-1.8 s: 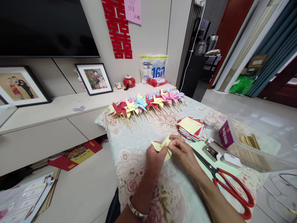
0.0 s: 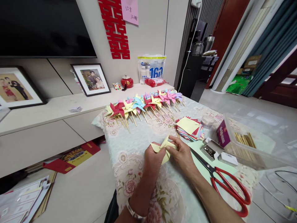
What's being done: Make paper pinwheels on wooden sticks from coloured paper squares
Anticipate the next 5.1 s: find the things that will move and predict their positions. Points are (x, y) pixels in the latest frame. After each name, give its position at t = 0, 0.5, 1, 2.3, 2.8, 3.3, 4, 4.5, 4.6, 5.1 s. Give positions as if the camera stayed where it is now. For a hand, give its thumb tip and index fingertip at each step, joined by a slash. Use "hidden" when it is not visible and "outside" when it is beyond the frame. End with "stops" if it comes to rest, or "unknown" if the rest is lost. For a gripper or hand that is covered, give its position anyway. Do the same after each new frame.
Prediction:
yellow paper pinwheel: (163, 147) (164, 148) (165, 146) (164, 148) (165, 148) (165, 148) (155, 141) (157, 143) (160, 143) (164, 148)
wooden stick: hidden hidden hidden hidden hidden hidden (172, 146) (158, 164) (159, 165) (160, 159)
left hand: (166, 147)/(162, 149) (166, 148)/(163, 149) (168, 147)/(164, 148) (167, 146)/(163, 146) (167, 146)/(163, 146) (168, 147)/(163, 147) (156, 140)/(153, 139) (159, 141)/(155, 142) (161, 143)/(157, 143) (168, 150)/(165, 148)

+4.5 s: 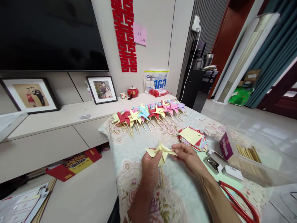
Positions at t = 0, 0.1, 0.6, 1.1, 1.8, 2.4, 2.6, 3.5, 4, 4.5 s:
yellow paper pinwheel: (161, 152) (164, 153) (167, 157) (168, 168) (165, 188) (173, 169) (172, 164) (181, 169) stops
wooden stick: (162, 173) (162, 174) (164, 169) (160, 160) (158, 162) (161, 177) (161, 179) (161, 176) stops
left hand: (163, 151)/(159, 151) (165, 152)/(161, 152) (172, 159)/(168, 158) (149, 147)/(156, 151) (154, 147)/(154, 144) (164, 152)/(164, 146) (168, 156)/(165, 153) (172, 168)/(175, 166) stops
right hand: (173, 151)/(172, 149) (178, 145)/(173, 145) (170, 157)/(171, 158) (172, 168)/(165, 160) (168, 187)/(168, 183) (176, 168)/(175, 164) (175, 164)/(173, 159) (175, 165)/(176, 166) stops

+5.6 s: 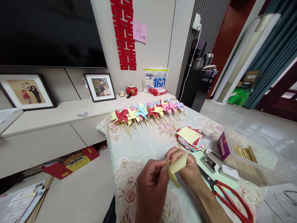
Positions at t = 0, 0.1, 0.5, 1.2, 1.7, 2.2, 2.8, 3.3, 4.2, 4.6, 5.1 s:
yellow paper pinwheel: (175, 168) (175, 168) (175, 167) (174, 165) (174, 167) (175, 167) (172, 165) (160, 168) (164, 154) stops
wooden stick: (157, 175) (157, 175) (157, 175) (147, 186) (138, 195) (139, 196) (138, 196) (147, 189) (160, 180) (161, 183) (161, 182)
left hand: (166, 166)/(169, 167) (166, 167)/(168, 166) (165, 166)/(169, 168) (163, 167)/(168, 166) (161, 170)/(168, 166) (162, 170)/(169, 166) (161, 172)/(168, 167) (161, 176)/(162, 172) (169, 156)/(165, 156) (171, 162)/(168, 159) (170, 163)/(167, 158)
right hand: (171, 166)/(171, 165) (172, 166)/(172, 165) (170, 165)/(171, 165) (169, 164)/(170, 163) (168, 164)/(170, 164) (170, 164)/(171, 164) (168, 163)/(167, 161) (162, 163)/(162, 165) (173, 150)/(170, 142) (173, 150)/(167, 146) (175, 148)/(169, 144)

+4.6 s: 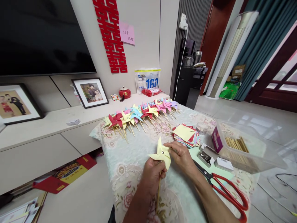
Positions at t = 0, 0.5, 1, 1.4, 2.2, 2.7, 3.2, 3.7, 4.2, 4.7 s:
yellow paper pinwheel: (161, 154) (161, 152) (170, 154) (171, 155) (154, 149) (155, 149) (158, 148) (147, 139) (145, 132) (149, 131)
wooden stick: (159, 183) (159, 183) (166, 186) (167, 187) (160, 177) (160, 176) (162, 176) (157, 160) (156, 148) (158, 149)
left hand: (168, 162)/(164, 158) (166, 163)/(164, 158) (173, 162)/(171, 157) (175, 163)/(173, 159) (161, 158)/(158, 155) (161, 158)/(157, 152) (164, 159)/(161, 149) (155, 147)/(151, 143) (152, 141)/(148, 138) (156, 141)/(152, 137)
right hand: (170, 149)/(163, 146) (171, 147)/(165, 143) (169, 148)/(171, 149) (170, 148)/(171, 149) (165, 152)/(162, 150) (161, 155)/(164, 140) (163, 152)/(166, 135) (164, 151)/(163, 149) (163, 160)/(162, 162) (163, 160)/(162, 163)

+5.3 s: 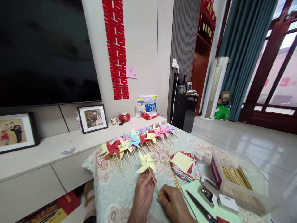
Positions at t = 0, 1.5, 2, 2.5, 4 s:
yellow paper pinwheel: (146, 162) (170, 128) stops
wooden stick: (155, 183) (175, 135) stops
right hand: (162, 198)/(161, 202) (177, 141)/(178, 140) (177, 140)/(179, 138) (150, 187)/(144, 184) (189, 172)/(183, 163)

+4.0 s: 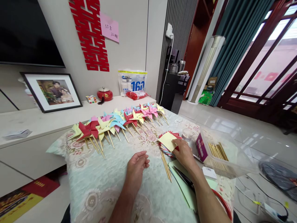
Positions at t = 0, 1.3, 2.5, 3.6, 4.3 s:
yellow paper square: (168, 141) (167, 143) (160, 149) (142, 174) (142, 175)
left hand: (148, 156)/(146, 152) (165, 157)/(163, 146) (147, 159)/(152, 153) (133, 171)/(134, 160) (127, 189)/(137, 172)
right hand: (177, 150)/(172, 143) (175, 146)/(172, 147) (169, 143)/(166, 135) (152, 171)/(146, 164) (156, 179)/(140, 171)

